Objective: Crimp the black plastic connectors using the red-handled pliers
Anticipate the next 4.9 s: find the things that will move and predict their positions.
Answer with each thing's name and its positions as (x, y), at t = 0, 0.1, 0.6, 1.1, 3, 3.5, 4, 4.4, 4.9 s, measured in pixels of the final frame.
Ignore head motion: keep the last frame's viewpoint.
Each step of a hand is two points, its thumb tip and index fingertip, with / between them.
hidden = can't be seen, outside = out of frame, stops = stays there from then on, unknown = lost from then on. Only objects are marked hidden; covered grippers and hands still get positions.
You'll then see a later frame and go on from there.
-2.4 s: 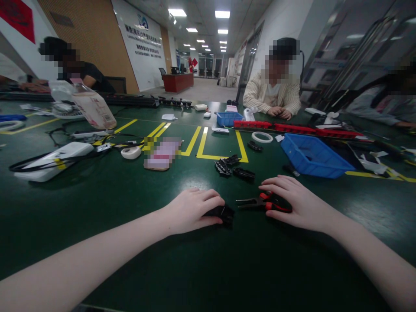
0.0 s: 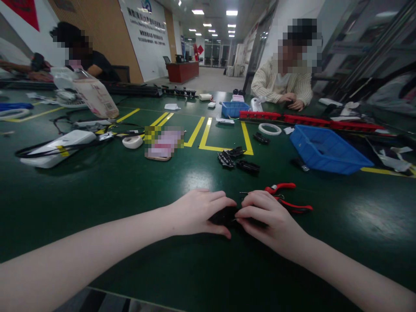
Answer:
red-handled needle-nose pliers: (277, 197) (277, 197) (277, 197) (277, 197) (277, 197) (277, 197) (277, 197) (266, 201) (270, 207)
black plastic connector: (225, 217) (225, 217) (226, 214) (225, 213) (225, 210) (225, 210) (223, 203) stops
left hand: (229, 240)/(234, 207) (230, 239)/(235, 207) (229, 235)/(232, 207) (230, 231)/(232, 204) (228, 221)/(220, 209) (228, 219)/(221, 207) (226, 214)/(221, 201) (226, 210)/(217, 202) (227, 222)/(215, 198)
right hand: (242, 217)/(238, 219) (241, 216)/(238, 219) (233, 219)/(232, 226) (238, 225)/(231, 220) unknown

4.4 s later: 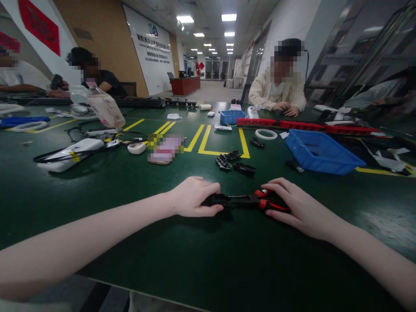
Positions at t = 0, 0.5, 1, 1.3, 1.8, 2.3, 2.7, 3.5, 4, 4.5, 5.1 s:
red-handled needle-nose pliers: (261, 200) (264, 204) (261, 206) (259, 207) (255, 208) (259, 208) (255, 207) (257, 204) (261, 198) (259, 199) (264, 195)
black plastic connector: (218, 202) (218, 202) (218, 202) (219, 203) (218, 203) (218, 205) (218, 204) (217, 208) (218, 207) (222, 210) (222, 210)
left hand: (223, 208)/(214, 201) (224, 220)/(213, 197) (224, 217)/(213, 199) (223, 221)/(213, 199) (222, 215)/(213, 201) (223, 216)/(214, 201) (223, 215)/(213, 201) (224, 219)/(216, 200) (226, 219)/(223, 198) (229, 196)/(229, 202) (225, 193)/(224, 198)
right hand: (270, 211)/(263, 189) (269, 213)/(266, 193) (266, 216)/(262, 198) (264, 216)/(261, 200) (260, 218)/(258, 200) (264, 218)/(260, 200) (260, 217)/(255, 199) (261, 214)/(257, 200) (261, 207)/(258, 197) (259, 209)/(256, 198) (264, 204)/(261, 190)

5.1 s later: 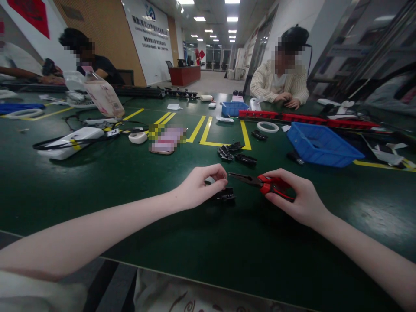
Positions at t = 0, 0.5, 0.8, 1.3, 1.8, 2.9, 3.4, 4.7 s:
red-handled needle-nose pliers: (265, 184) (264, 190) (265, 192) (263, 197) (263, 200) (266, 210) stops
black plastic connector: (224, 196) (224, 196) (224, 196) (221, 197) (219, 198) (214, 205) stops
left hand: (228, 181)/(226, 185) (225, 188)/(221, 196) (226, 188)/(217, 197) (224, 207)/(221, 189) (229, 219)/(227, 191) (233, 236)/(206, 204) (232, 237)/(205, 204) (234, 232)/(210, 202)
right hand: (264, 193)/(262, 179) (265, 200)/(262, 183) (266, 201)/(262, 184) (265, 207)/(261, 191) (266, 211)/(261, 193) (268, 222)/(262, 199) stops

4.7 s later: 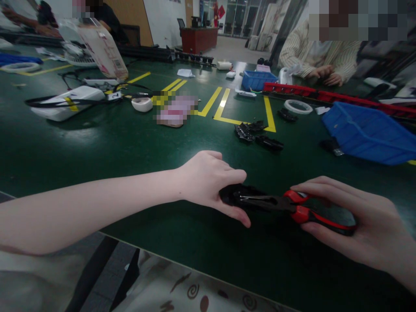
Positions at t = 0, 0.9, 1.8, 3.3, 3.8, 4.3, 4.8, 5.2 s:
red-handled needle-nose pliers: (297, 206) (287, 199) (278, 201) (290, 201) (292, 201) (287, 202) (286, 200) (285, 198)
left hand: (256, 230)/(225, 188) (245, 217)/(227, 186) (238, 216)/(231, 185) (236, 194)/(235, 196) (239, 197)/(242, 190) (234, 206)/(241, 187) stops
right hand: (299, 220)/(292, 194) (290, 211)/(283, 188) (282, 211)/(273, 189) (295, 213)/(289, 192) (297, 213)/(291, 192) (292, 214)/(287, 190) stops

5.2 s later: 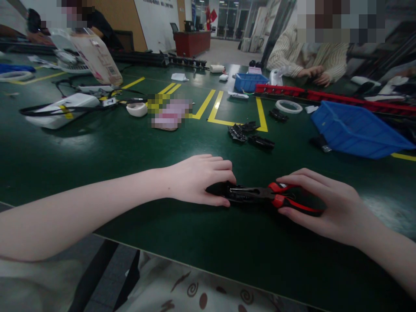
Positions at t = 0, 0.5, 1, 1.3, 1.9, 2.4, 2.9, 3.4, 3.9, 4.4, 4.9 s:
red-handled needle-nose pliers: (276, 194) (274, 197) (273, 191) (272, 189) (274, 189) (273, 187) (270, 187) (270, 186) (269, 187) (272, 185) (264, 189)
black plastic connector: (229, 192) (227, 191) (234, 186) stops
left hand: (228, 205)/(233, 186) (228, 205)/(233, 186) (239, 200)/(237, 179) (242, 202)/(240, 180) (245, 205)/(228, 182) stops
right hand: (283, 207)/(278, 185) (278, 209)/(274, 188) (280, 200)/(274, 182) (279, 194)/(273, 180) (278, 197)/(274, 178) (278, 196)/(272, 177) (275, 195)/(272, 175) (275, 195)/(270, 176) (275, 195)/(270, 176) (280, 191)/(273, 175) (266, 199)/(267, 177)

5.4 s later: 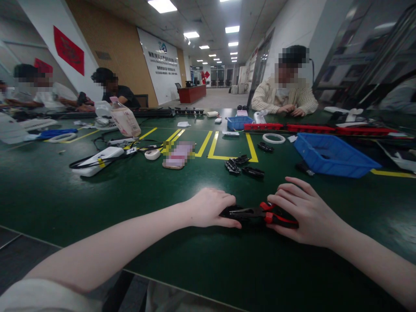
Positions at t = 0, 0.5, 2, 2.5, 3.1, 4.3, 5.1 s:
red-handled needle-nose pliers: (267, 213) (267, 214) (279, 202) (260, 193) (264, 193) (261, 195) (261, 196)
black plastic connector: (232, 212) (232, 212) (233, 211) (234, 209) (236, 199) stops
left hand: (241, 229)/(228, 211) (241, 229)/(228, 212) (242, 224)/(225, 211) (243, 221)/(228, 210) (246, 211)/(231, 201) stops
right hand: (271, 221)/(266, 203) (278, 220)/(264, 205) (278, 205)/(268, 191) (265, 194)/(256, 190) (266, 191)/(259, 187) (259, 190)/(260, 193) (258, 190)/(261, 193)

